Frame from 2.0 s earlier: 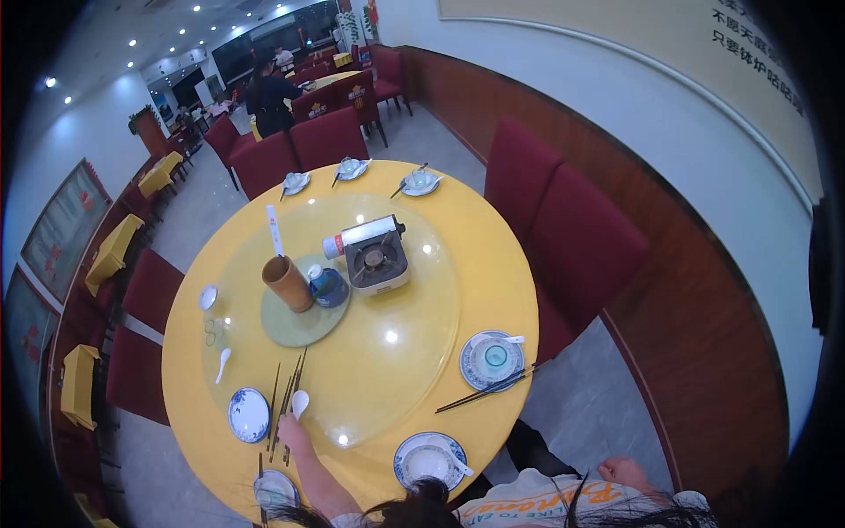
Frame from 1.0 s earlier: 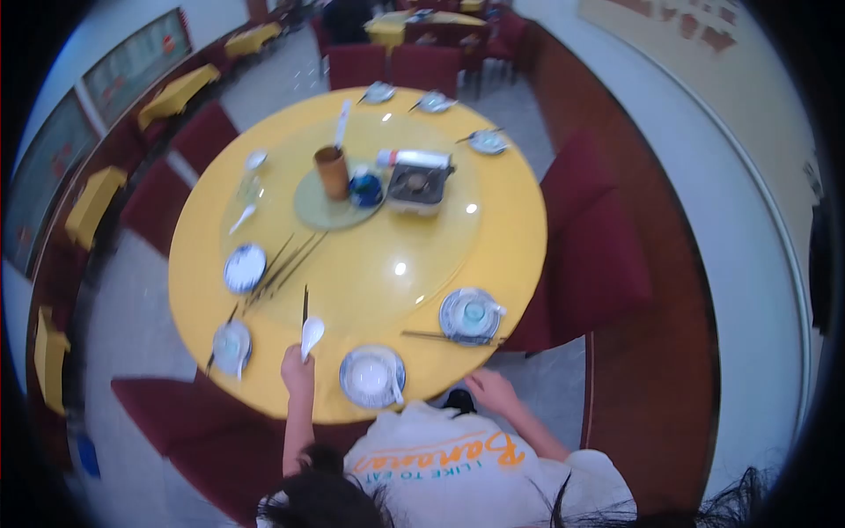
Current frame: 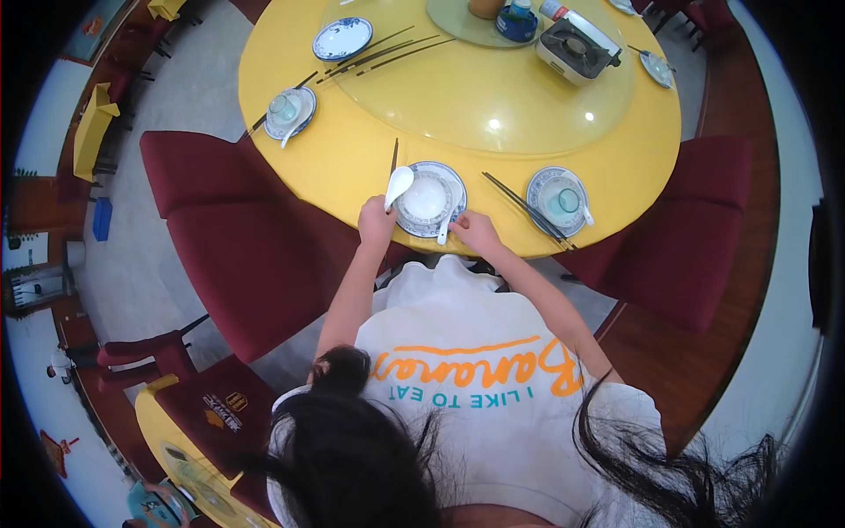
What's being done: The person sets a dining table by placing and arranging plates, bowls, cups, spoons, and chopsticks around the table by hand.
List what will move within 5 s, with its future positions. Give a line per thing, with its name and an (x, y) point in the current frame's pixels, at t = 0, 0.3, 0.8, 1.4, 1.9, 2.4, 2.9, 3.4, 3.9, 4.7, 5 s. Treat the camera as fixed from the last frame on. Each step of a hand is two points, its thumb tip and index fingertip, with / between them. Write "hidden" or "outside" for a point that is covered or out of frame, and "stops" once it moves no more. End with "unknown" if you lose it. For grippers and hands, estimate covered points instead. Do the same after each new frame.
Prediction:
white ceramic spoon: (397, 185) (407, 179) (407, 177) (402, 176) (390, 179) (334, 223) (302, 296) (247, 379) (163, 332) (135, 201) (131, 231)
pair of black chopsticks: (393, 158) (409, 153) (413, 154) (398, 200) (412, 193) stops
left hand: (390, 209)/(385, 209) (396, 202)/(391, 200) (398, 198)/(391, 197) (397, 199)/(388, 197) (391, 201)/(379, 206) (353, 232)/(350, 244) (324, 302)/(327, 316) (263, 388)/(265, 398) (176, 336)/(178, 345) (139, 206)/(139, 214) (140, 231)/(139, 235)
right hand: (450, 226)/(459, 226) (450, 225)/(458, 227) (453, 220)/(458, 222) (462, 222)/(466, 224) (536, 227)/(536, 229) (571, 241)/(566, 249) (483, 260)/(482, 271) (329, 361)/(332, 367) (207, 317)/(201, 280) (182, 209)/(200, 221) (171, 165)/(183, 171)

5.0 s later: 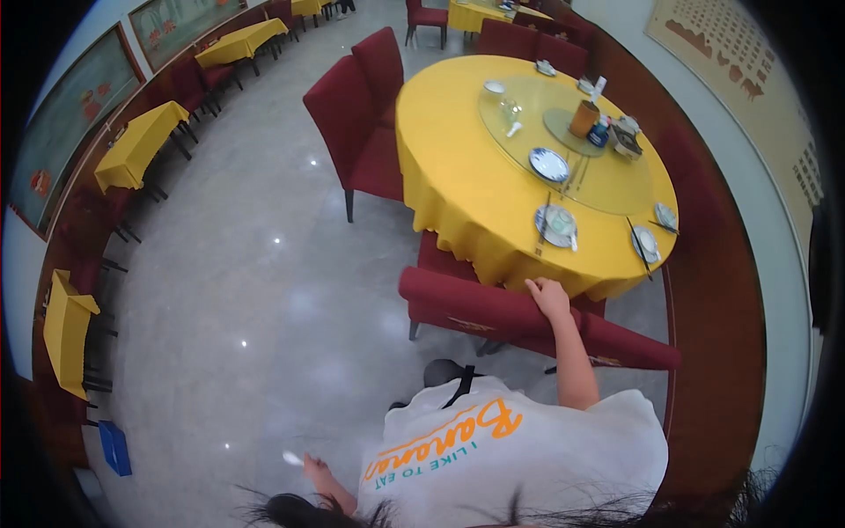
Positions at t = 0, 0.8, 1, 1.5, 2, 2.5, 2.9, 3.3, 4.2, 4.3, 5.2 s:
white ceramic spoon: (293, 459) (246, 267) (307, 201) (303, 189) (380, 130) (364, 111) (388, 92) (448, 120) (418, 111) (403, 104) (320, 113)
blue-and-white plate: (549, 165) (549, 165) (549, 165) (549, 165) (549, 165) (553, 160) (553, 155) (464, 141) stops
blue-and-white plate: hidden hidden hidden hidden hidden hidden (544, 130) (544, 130) (549, 151) (548, 156) (441, 91)
left hand: (315, 453)/(316, 459) (279, 270)/(277, 272) (318, 199)/(320, 204) (316, 202)/(313, 200) (381, 137)/(373, 139) (368, 119)/(362, 123) (391, 101)/(385, 104) (444, 124)/(443, 129) (420, 117)/(417, 122) (405, 111)/(403, 116) (330, 118)/(327, 124)
right hand: (533, 279)/(538, 285) (562, 269)/(558, 271) (558, 266)/(553, 266) (514, 280)/(513, 280) (556, 180)/(549, 191) (552, 180)/(553, 186) (559, 176)/(564, 181) (477, 159)/(481, 163) (549, 173)/(546, 181) (545, 177)/(547, 185) (444, 103)/(449, 107)

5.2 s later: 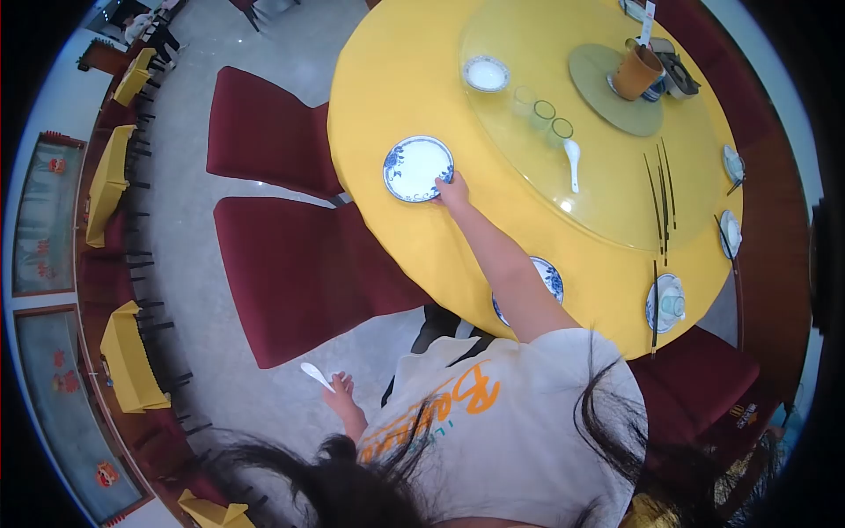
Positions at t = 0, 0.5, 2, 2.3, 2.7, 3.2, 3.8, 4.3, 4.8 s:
white ceramic spoon: (314, 374) (340, 294) (386, 277) (406, 239) (445, 79) (463, 65) (467, 62) (466, 62) (465, 55)
small green glass cup: (558, 132) (558, 132) (569, 311) (574, 323) (602, 321) stops
left hand: (334, 375)/(336, 375) (360, 306)/(361, 307) (400, 294)/(399, 297) (418, 256)/(414, 261) (464, 92)/(453, 105) (481, 78)/(469, 87) (468, 82)/(468, 82) (469, 84)/(467, 80) (474, 77)/(472, 74)
right hand: (434, 179)/(441, 174) (547, 155)/(565, 141) (561, 322)/(592, 289) (566, 332)/(602, 304) (594, 320)/(630, 310) (596, 318)/(626, 312) (591, 347)/(625, 345) (571, 392)/(603, 391) (547, 424)/(576, 423)

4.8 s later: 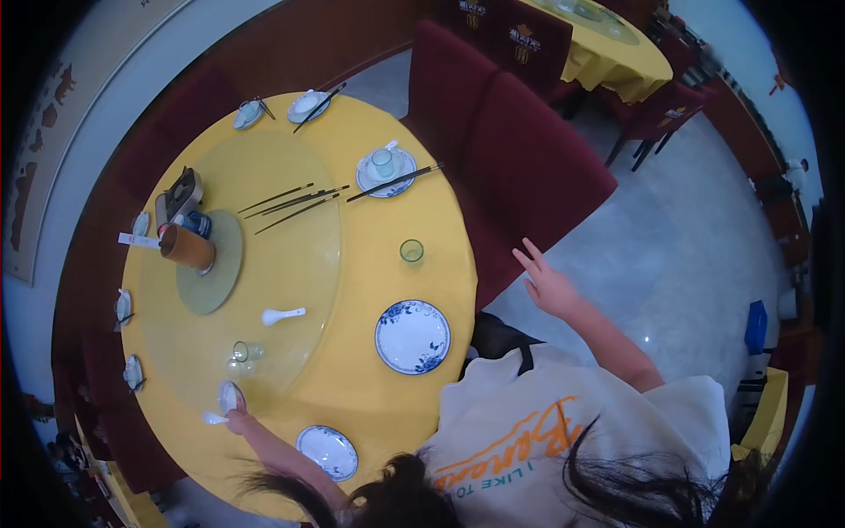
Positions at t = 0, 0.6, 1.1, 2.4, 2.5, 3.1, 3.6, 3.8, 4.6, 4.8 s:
white ceramic spoon: (214, 418) (308, 392) (389, 352) (386, 343) (382, 348) (270, 462) (224, 426) (242, 456) (313, 484) (307, 494)
small white patterned bowl: (231, 399) (335, 379) (411, 341) (409, 337) (407, 340) stops
small white patterned bowl: hidden (232, 399) (232, 399) (232, 399) (232, 399) (232, 399) (229, 398) (241, 426) (314, 463) (313, 467)
left hand: (231, 411)/(230, 410) (337, 397)/(324, 392) (411, 363)/(396, 353) (404, 356)/(399, 350) (399, 361)/(395, 354) (285, 447)/(294, 452) (240, 407)/(243, 415) (260, 437)/(264, 445) (331, 469)/(336, 475) (318, 488)/(331, 484)
right hand: (531, 282)/(520, 252) (470, 290)/(454, 276) (441, 311)/(426, 307) (431, 323)/(410, 308) (430, 323)/(410, 308) (435, 319)/(423, 301) (487, 302)/(477, 284) (479, 292)/(470, 273) (449, 264)/(437, 245) (457, 265)/(445, 246)

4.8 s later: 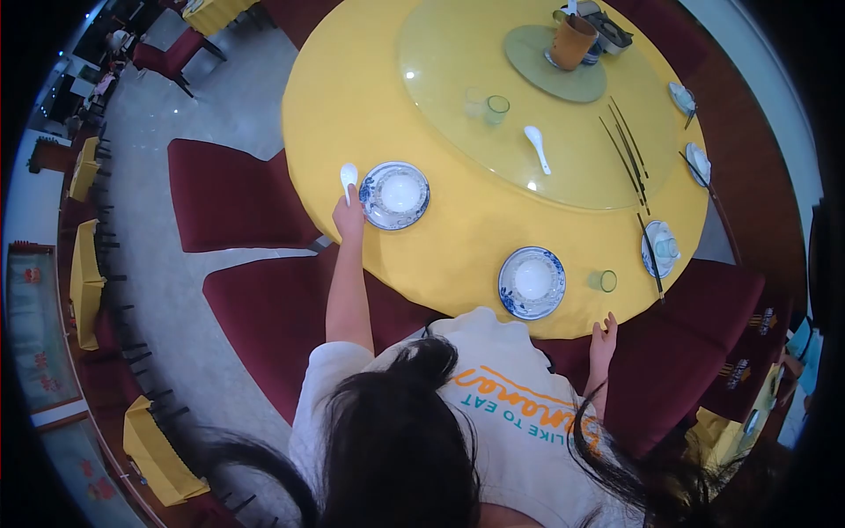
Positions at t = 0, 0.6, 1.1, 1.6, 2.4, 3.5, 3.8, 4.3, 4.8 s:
white ceramic spoon: (349, 180) (370, 188) (371, 183) stops
small green glass cup: (605, 281) (605, 281) (605, 281) (605, 281) (605, 281) (535, 279) stops
small green glass cup: (496, 108) (496, 108) (496, 108) (496, 108) (496, 108) (496, 108) (495, 110) (494, 113) (511, 132)
left hand: (355, 190)/(359, 203) (370, 191)/(365, 190) (373, 187)/(366, 185) (368, 184)/(362, 184) (364, 199)/(359, 206) (499, 139)/(500, 110) (509, 118)/(517, 92) (499, 116)/(510, 104) (507, 142)/(518, 123)
right hand: (597, 326)/(611, 313) (588, 331)/(603, 320) (585, 328)/(599, 316) (591, 329)/(604, 317) (601, 307)/(628, 291) (536, 291)/(545, 250) (543, 298)/(572, 262) (569, 331)/(602, 308) unknown

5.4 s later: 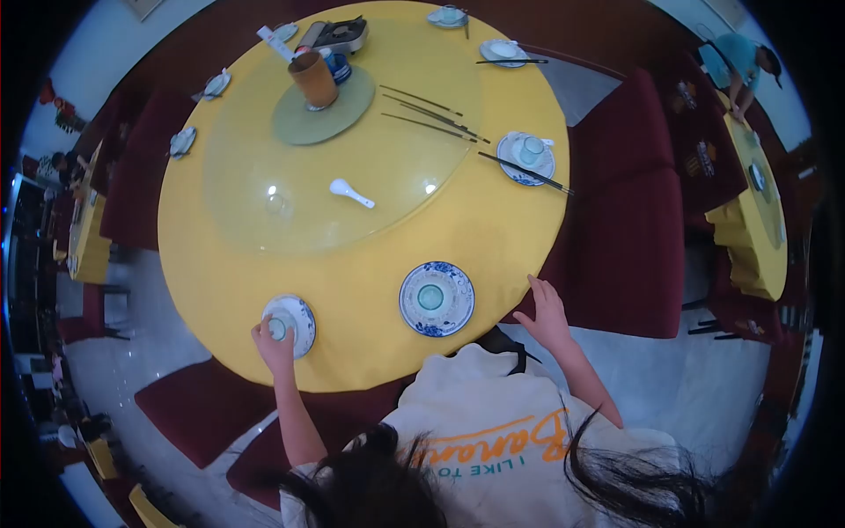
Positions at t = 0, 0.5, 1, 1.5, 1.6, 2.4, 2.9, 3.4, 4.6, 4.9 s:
small clear glass cup: (277, 203) (277, 203) (277, 203) (286, 198) (339, 149) (519, 36) (500, 45) stops
white ceramic spoon: (350, 193) (350, 193) (350, 193) (350, 193) (350, 193) (350, 193) (350, 193) (350, 193) (353, 201) (400, 214)
left hand: (288, 331)/(270, 316) (288, 332)/(269, 323) (308, 376)/(282, 378) (346, 398)/(321, 390) (333, 364)/(307, 353) (510, 256)/(487, 229) (509, 257)/(490, 227) (502, 266)/(483, 236) (313, 414)/(301, 410) (331, 360)/(319, 348)
right hand: (520, 315)/(534, 278) (511, 303)/(514, 265) (306, 223)/(289, 193) (293, 211)/(277, 195) (343, 163)/(331, 139) (517, 39)/(523, 23) (497, 47)/(502, 34) (522, 59)/(534, 45) (359, 212)/(367, 205) (408, 231)/(416, 229)

